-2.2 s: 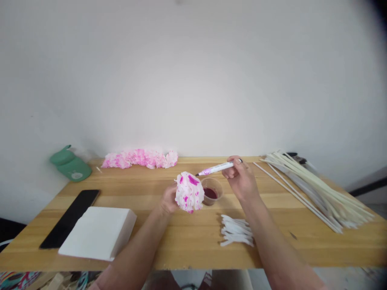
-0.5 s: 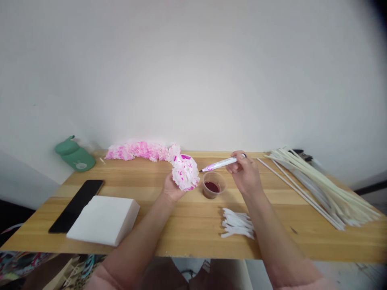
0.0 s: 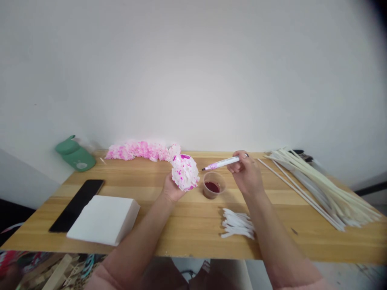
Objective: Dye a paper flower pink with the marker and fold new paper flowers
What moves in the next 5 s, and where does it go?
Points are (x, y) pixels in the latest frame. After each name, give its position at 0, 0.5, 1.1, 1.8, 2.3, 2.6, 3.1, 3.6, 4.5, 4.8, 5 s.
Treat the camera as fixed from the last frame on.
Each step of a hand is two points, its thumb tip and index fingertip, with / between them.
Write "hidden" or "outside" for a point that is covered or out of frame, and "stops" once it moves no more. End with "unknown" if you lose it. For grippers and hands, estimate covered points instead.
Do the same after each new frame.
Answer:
white paper flower with pink spots: (185, 172) (184, 172) (184, 172) (183, 171) (184, 171) (185, 169) (188, 168) (189, 168) (194, 172) (196, 175) (199, 178)
white marker with pink stains: (223, 164) (221, 163) (237, 165) (218, 175) (232, 169) (234, 167) (231, 170) (234, 170) (240, 173) (242, 171) (238, 165)
left hand: (179, 166)/(185, 161) (178, 166)/(183, 161) (178, 165)/(184, 159) (177, 165)/(184, 158) (178, 166)/(183, 159) (180, 166)/(186, 156) (182, 166)/(185, 157) (183, 165)/(187, 157) (190, 170)/(190, 165) (193, 173)/(192, 168) (194, 176)/(193, 171)
right hand: (238, 153)/(235, 157) (237, 154)/(233, 157) (251, 153)/(248, 158) (218, 172)/(218, 175) (243, 158)/(242, 162) (244, 156)/(244, 160) (240, 159)/(240, 162) (244, 158)/(244, 161) (250, 161)/(250, 166) (255, 159)/(255, 166) (258, 157)/(252, 161)

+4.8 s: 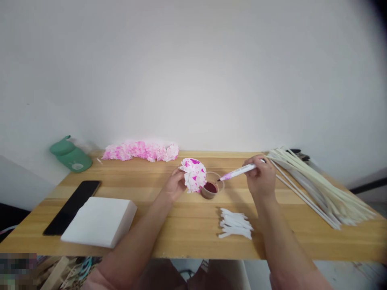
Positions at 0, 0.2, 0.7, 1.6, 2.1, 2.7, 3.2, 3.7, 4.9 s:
white marker with pink stains: (239, 171) (236, 165) (230, 166) (240, 167) (232, 173) (232, 174) (239, 167) (229, 167) (229, 166)
left hand: (190, 173)/(189, 168) (191, 176)/(190, 171) (193, 179)/(193, 175) (181, 169)/(184, 165) (182, 169)/(185, 162) (184, 169)/(187, 165) (188, 176)/(189, 172) (190, 177)/(192, 173) (187, 176)/(191, 173)
right hand: (252, 159)/(252, 165) (255, 156)/(250, 161) (247, 158)/(242, 161) (254, 158)/(252, 162) (243, 164)/(243, 168) (245, 165)/(244, 168) (259, 159)/(255, 163) (248, 160)/(243, 162) (248, 160)/(243, 161)

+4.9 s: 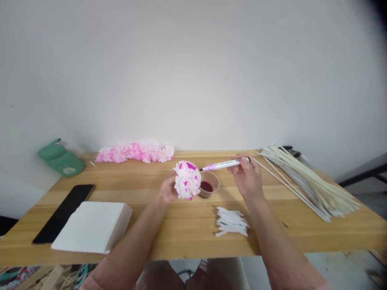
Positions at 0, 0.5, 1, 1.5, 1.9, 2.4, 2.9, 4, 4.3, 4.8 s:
white marker with pink stains: (223, 164) (223, 164) (223, 162) (219, 162) (228, 161) (225, 165) (228, 162) (226, 163) (224, 164) (236, 166)
left hand: (182, 176)/(186, 173) (184, 177)/(187, 173) (187, 177)/(191, 175) (187, 179)/(189, 173) (188, 179)/(193, 172) (190, 180)/(194, 173) (191, 179)/(195, 173) (190, 179)/(193, 173) stops
right hand: (241, 157)/(237, 159) (242, 157)/(237, 159) (241, 154)/(237, 156) (235, 153)/(231, 156) (248, 152)/(243, 155) (240, 155)/(238, 158) (242, 152)/(241, 155) (240, 153)/(239, 156) (237, 155)/(237, 157) (257, 157)/(256, 160)

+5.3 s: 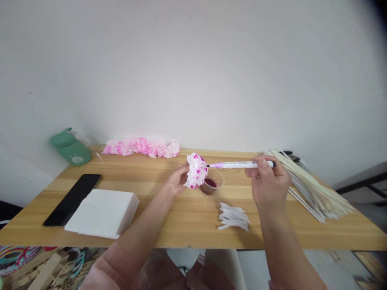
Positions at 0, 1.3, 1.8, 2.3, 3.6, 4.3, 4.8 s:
white marker with pink stains: (239, 165) (234, 168) (230, 167) (235, 165) stops
left hand: (193, 167)/(195, 163) (185, 163)/(191, 156) (185, 164)/(192, 158) (185, 165)/(190, 161) (188, 167)/(193, 166) (193, 170)/(193, 167) (194, 168)/(195, 163)
right hand: (258, 159)/(257, 162) (253, 164)/(249, 167) (250, 163)/(245, 165) (254, 162)/(249, 164) (257, 160)/(249, 162) (252, 160)/(246, 162) (253, 160)/(248, 162)

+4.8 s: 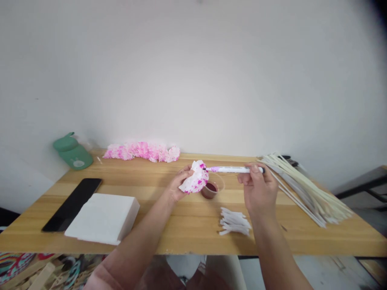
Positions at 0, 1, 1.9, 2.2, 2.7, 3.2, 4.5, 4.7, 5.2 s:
white paper flower with pink spots: (196, 177) (193, 167) stops
white marker with pink stains: (233, 170) (238, 174) (223, 178) (222, 177) (229, 176) (221, 178) (228, 173) (227, 173) (231, 174)
left hand: (195, 173)/(196, 167) (188, 166)/(189, 157) (188, 166)/(189, 158) (188, 166)/(188, 161) (188, 167)/(190, 159) (188, 167)/(190, 159) (189, 172)/(192, 162) stops
right hand: (252, 165)/(247, 166) (258, 172)/(253, 174) (240, 174)/(237, 175) (238, 173)/(236, 174) (247, 173)/(242, 174) (238, 174)/(235, 175) (248, 170)/(243, 171) (246, 169)/(241, 170) (251, 171)/(247, 173)

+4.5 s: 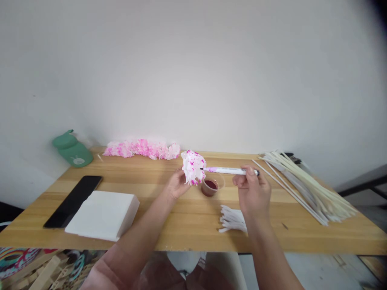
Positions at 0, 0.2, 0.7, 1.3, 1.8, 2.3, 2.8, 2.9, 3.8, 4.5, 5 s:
white marker with pink stains: (229, 171) (227, 170) (232, 172) (228, 170) (231, 174) (246, 171) (221, 178) (220, 178) (239, 176) (238, 179) (246, 179)
left hand: (189, 169)/(192, 160) (189, 169)/(193, 160) (188, 167)/(193, 158) (190, 167)/(192, 158) (188, 167)/(191, 157) (186, 166)/(190, 157) (185, 165)/(188, 155) (185, 164)/(188, 155) (187, 164)/(188, 154) (184, 163)/(185, 153) (185, 164)/(189, 155)
right hand: (249, 167)/(243, 169) (247, 166)/(242, 168) (252, 169)/(248, 170) (246, 168)/(245, 169) (249, 172)/(247, 173) (263, 167)/(262, 169) (225, 174)/(224, 175) (223, 174)/(223, 175) (250, 174)/(249, 173) (249, 175)/(249, 176) (262, 176)/(260, 178)

